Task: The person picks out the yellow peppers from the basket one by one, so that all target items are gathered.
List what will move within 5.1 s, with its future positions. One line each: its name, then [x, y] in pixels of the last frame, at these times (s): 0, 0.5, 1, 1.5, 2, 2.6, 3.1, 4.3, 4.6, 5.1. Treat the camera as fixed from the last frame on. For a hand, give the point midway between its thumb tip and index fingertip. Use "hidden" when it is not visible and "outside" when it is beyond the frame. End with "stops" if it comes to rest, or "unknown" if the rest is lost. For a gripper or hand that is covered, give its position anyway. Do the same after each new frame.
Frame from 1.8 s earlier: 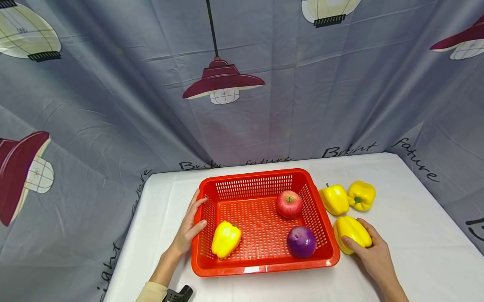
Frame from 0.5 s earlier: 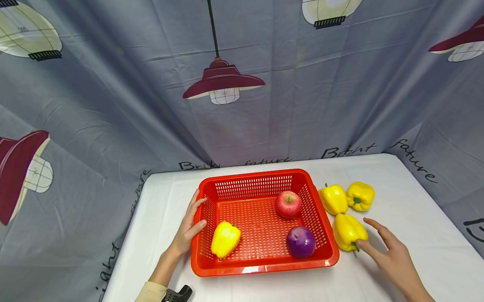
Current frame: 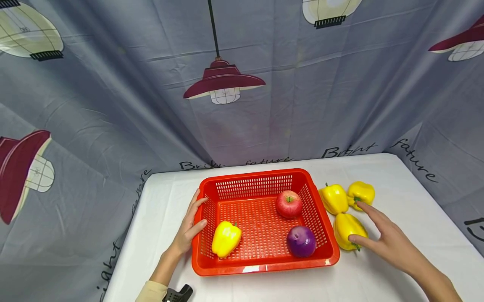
right hand: [358, 219] [334, 213] [310, 210] [292, 201] [272, 201] [252, 213] [240, 226] [229, 243] [230, 241] [230, 237]

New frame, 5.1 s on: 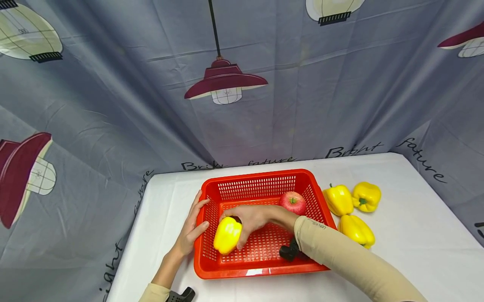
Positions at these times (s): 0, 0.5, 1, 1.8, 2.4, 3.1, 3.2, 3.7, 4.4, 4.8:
long yellow bell pepper: [228, 235] [233, 222] [239, 216] [259, 205] [292, 207] [345, 210] [351, 212] [382, 218] [404, 229] [400, 233]
right hand: [233, 239] [236, 226] [243, 219] [262, 208] [296, 207] [352, 209] [357, 210] [388, 218] [414, 229] [410, 234]

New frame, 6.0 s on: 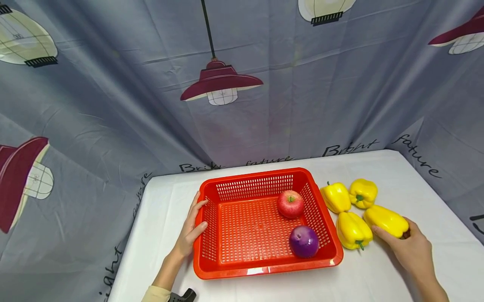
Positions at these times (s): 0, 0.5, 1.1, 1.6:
right hand: [399, 223] [400, 223] [400, 221] [399, 213]

